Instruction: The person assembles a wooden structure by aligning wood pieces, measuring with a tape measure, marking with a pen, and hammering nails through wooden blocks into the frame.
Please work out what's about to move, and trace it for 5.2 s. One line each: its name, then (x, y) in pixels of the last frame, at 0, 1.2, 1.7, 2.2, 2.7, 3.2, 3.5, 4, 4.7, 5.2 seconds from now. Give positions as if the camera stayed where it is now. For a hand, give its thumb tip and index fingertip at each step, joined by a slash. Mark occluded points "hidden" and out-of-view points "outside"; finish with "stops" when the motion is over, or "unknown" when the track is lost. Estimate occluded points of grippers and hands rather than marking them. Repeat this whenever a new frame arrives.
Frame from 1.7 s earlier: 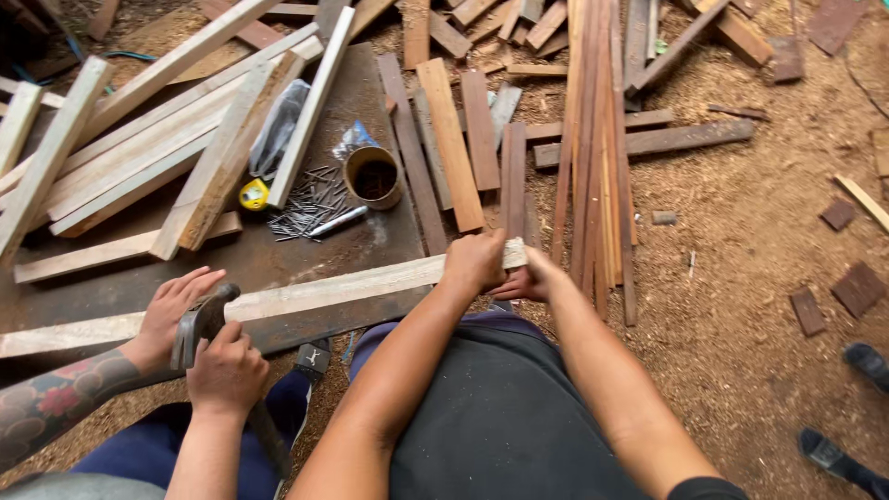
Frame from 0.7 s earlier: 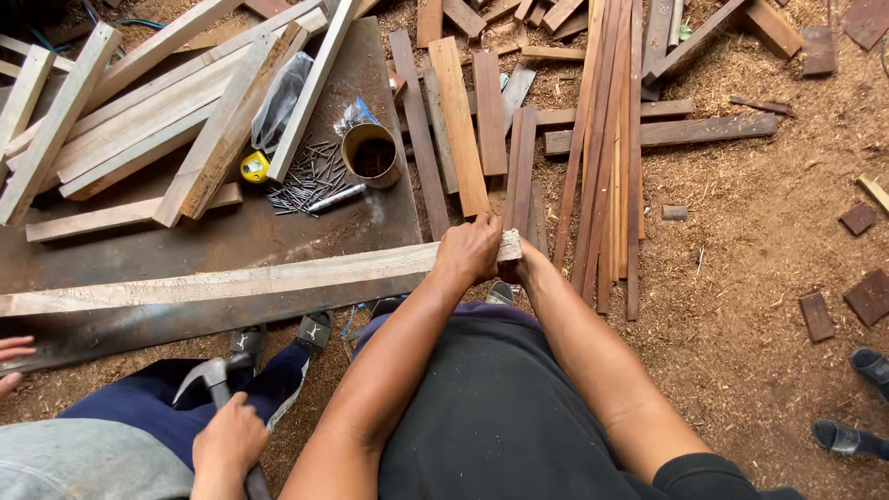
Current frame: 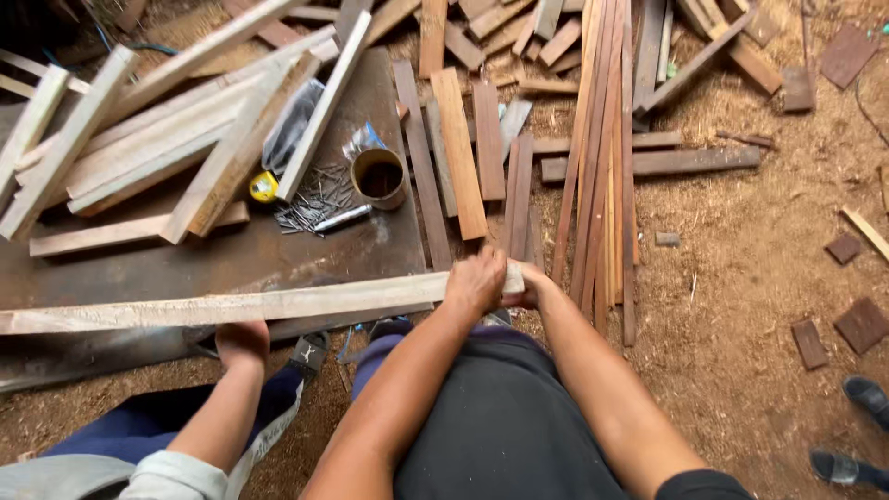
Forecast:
long pale wooden beam with attached leg: (236, 308) (231, 296) (220, 320) (243, 308) (261, 306) (241, 307) (223, 315) (225, 303) (230, 303) (205, 314)
short wooden block with reddish end: (150, 172) (150, 172) (150, 172) (150, 172) (150, 172) (150, 172) (150, 172) (53, 132) outside (256, 304)
left hand: (492, 281)/(493, 258) (243, 301)/(244, 281) (252, 331)/(248, 294) (255, 322)/(252, 290) (260, 318)/(253, 288) (111, 197)/(69, 194) (109, 217)/(81, 190) outside outside (116, 342)/(147, 336)
right hand: (507, 240)/(491, 261) (511, 227)/(515, 250) (512, 226)/(520, 252) (512, 231)/(521, 257) (357, 261)/(377, 210) (339, 302)/(378, 258) (334, 309)/(378, 264) (356, 298)/(357, 251) (344, 306)/(349, 245) (339, 251)/(358, 218)

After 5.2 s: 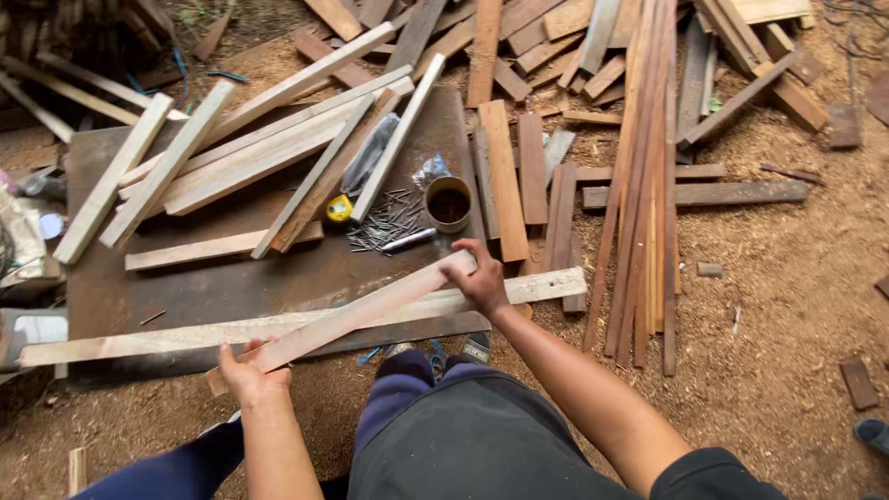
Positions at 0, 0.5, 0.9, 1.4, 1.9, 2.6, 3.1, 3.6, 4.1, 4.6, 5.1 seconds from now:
long pale wooden beam with attached leg: (299, 325) (304, 322) (299, 321) (310, 317) (317, 315) (388, 275) (512, 271) (535, 277) (606, 287) (635, 294) (637, 280)
short wooden block with reddish end: (350, 318) (368, 254) (387, 258) stops
left hand: (223, 349)/(249, 345) (366, 321)/(373, 291) (339, 331)/(338, 297) (328, 336)/(320, 299) (296, 334)/(306, 299) (309, 305)/(324, 268) (499, 290)/(512, 258) (533, 289)/(549, 266) (534, 315)/(543, 264) (549, 306)/(564, 285) (506, 297)/(518, 270)
right hand: (443, 273)/(456, 242) (456, 235)/(465, 236) (451, 245)/(467, 230) (386, 337)/(379, 281) (386, 307)/(403, 268) (610, 245)/(599, 246) (793, 247)/(774, 245) (743, 280)/(725, 287) (763, 282)/(729, 279) (756, 293)/(748, 295) (629, 291)/(692, 264)

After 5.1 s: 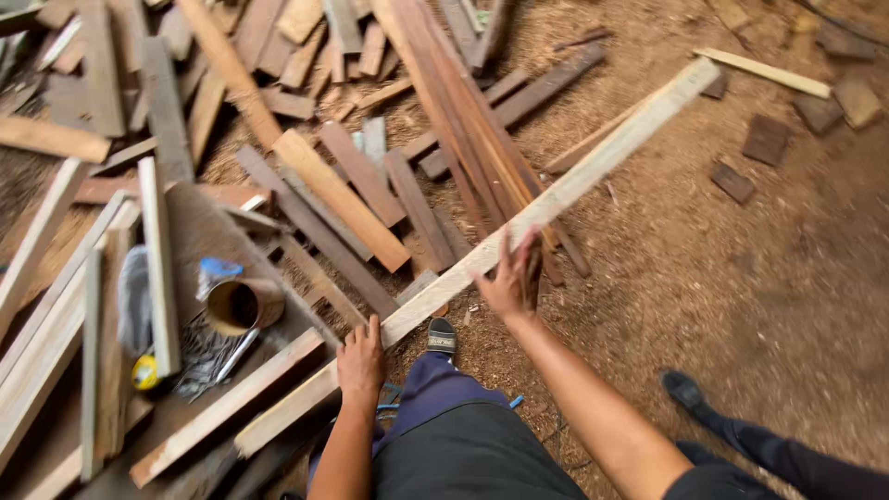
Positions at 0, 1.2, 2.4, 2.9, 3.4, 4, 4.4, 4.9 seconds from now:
long pale wooden beam with attached leg: (483, 257) (436, 277) (416, 252) (422, 241) (416, 258) (440, 247) (440, 247) (415, 283)
medium-length pale wooden batten: (25, 264) (25, 264) (25, 264) (43, 253) (76, 330) (130, 457) (173, 330) (384, 88)
left hand: (379, 348)/(374, 316) (166, 416)/(147, 415) outside outside unknown
right hand: (473, 279)/(504, 225) (375, 344)/(342, 333) (355, 354)/(332, 344) (356, 354)/(333, 345) (342, 354)/(323, 335) (320, 362)/(343, 285) (278, 320)/(265, 299) (326, 265)/(328, 222)

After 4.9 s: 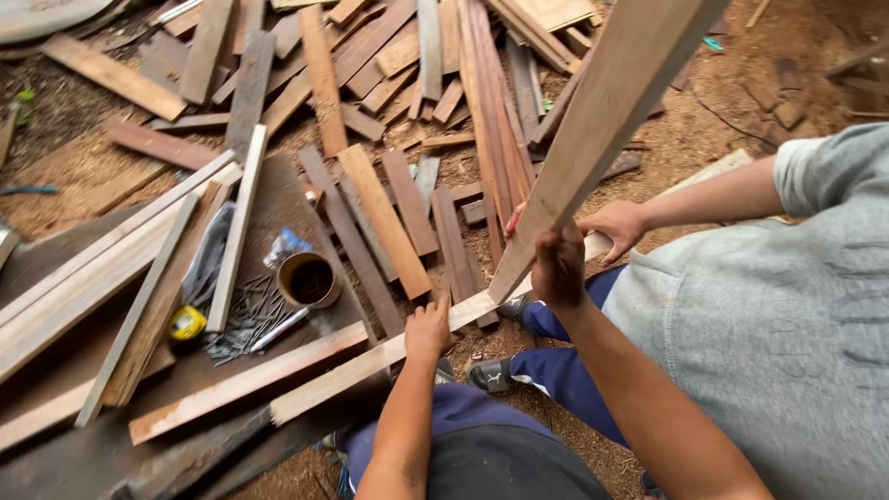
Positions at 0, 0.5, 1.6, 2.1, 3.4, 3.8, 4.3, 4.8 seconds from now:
long pale wooden beam with attached leg: (511, 287) (518, 278) (489, 301) (463, 342) (460, 351) (286, 416) outside (25, 466)
medium-length pale wooden batten: (590, 125) (695, 220) (574, 287) (518, 306) (495, 305) (486, 354) (325, 459) (270, 454)
left hand: (454, 336)/(442, 297) (451, 331)/(437, 308) (340, 405)/(329, 362) (343, 419)/(323, 356) (431, 331)/(441, 277) (345, 362)/(337, 305) (227, 438)/(224, 393) (155, 431)/(157, 394)
right hand: (547, 236)/(522, 208) (623, 307)/(619, 265) (561, 276)/(553, 276) (505, 294)/(501, 301) (493, 326)/(516, 291) (484, 378)/(496, 342) (317, 469)/(327, 434) (254, 461)/(271, 428)

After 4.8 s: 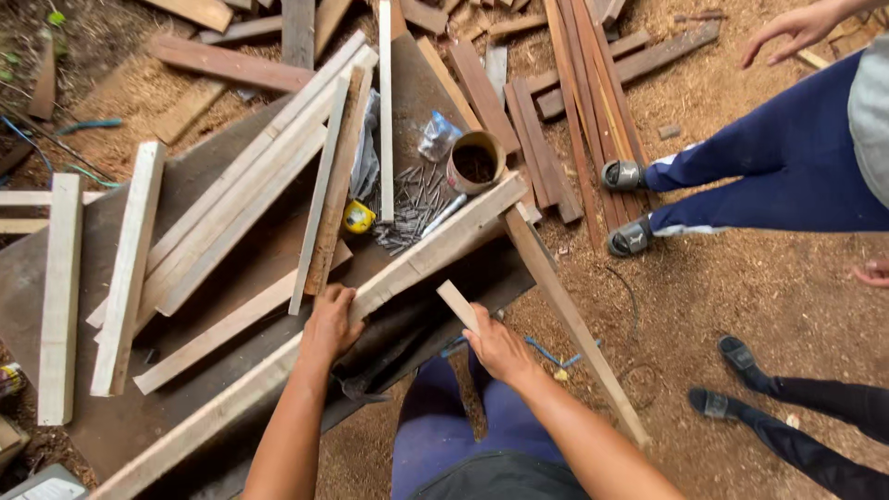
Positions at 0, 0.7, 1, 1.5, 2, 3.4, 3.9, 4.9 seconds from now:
long pale wooden beam with attached leg: (326, 329) (322, 308) (329, 308) (304, 328) (241, 393) (286, 381) (335, 361) (300, 382)
medium-length pale wooden batten: (479, 326) (513, 370) (486, 371) (495, 356) (548, 299) (509, 377) (619, 415) (571, 353)
left hand: (360, 324)/(355, 291) (393, 283)/(380, 250) (392, 287)/(388, 249) (372, 301)/(362, 269) (316, 346)/(307, 323) (381, 349)/(382, 336) (396, 350)/(393, 345) (400, 332)/(388, 292)
right hand: (468, 333)/(474, 305) (432, 312)/(442, 290) (417, 319)/(427, 296) (426, 314)/(438, 285) (351, 290)/(356, 248) (497, 385)/(512, 363) (507, 370)/(497, 324) (409, 497)/(405, 471)

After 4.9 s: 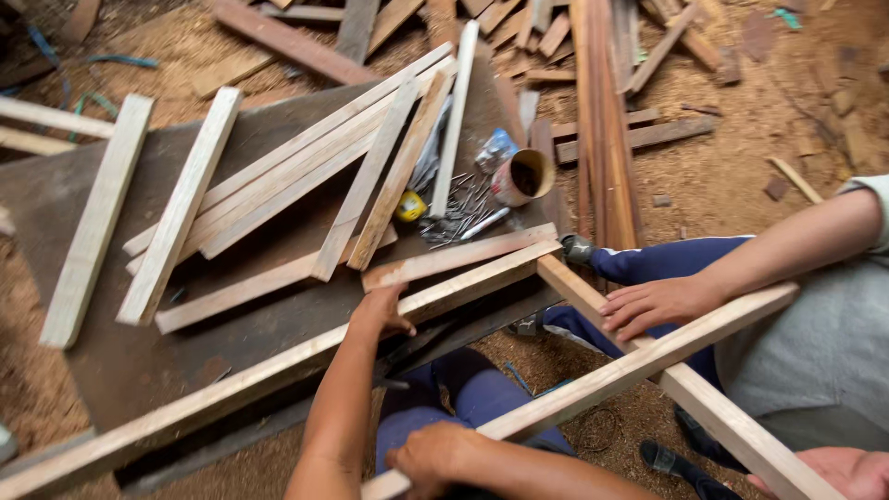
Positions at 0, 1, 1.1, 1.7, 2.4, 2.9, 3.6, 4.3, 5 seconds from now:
long pale wooden beam with attached leg: (303, 357) (283, 337) (280, 347) (328, 345) (303, 355) (297, 354) (315, 350) stops
medium-length pale wooden batten: (597, 386) (331, 343) (283, 346) (319, 277) (312, 179) (313, 188) stops
yellow tape measure: (410, 207) (410, 207) (410, 207) (410, 207) (410, 207) (410, 207) (405, 320) (393, 360) (403, 325)
left hand: (409, 332)/(402, 291) outside outside (213, 449)/(192, 465) (222, 329)/(184, 338) (320, 355)/(310, 313) (408, 325)/(381, 296) (411, 354)/(404, 350) (426, 322)/(410, 325)
right hand: (407, 491)/(401, 466) (410, 351)/(408, 303) (424, 317)/(417, 277) (452, 324)/(449, 304) (430, 299)/(427, 286) (425, 239)/(439, 222) (411, 338)/(413, 292) (504, 305)/(498, 307) (470, 297)/(497, 277)

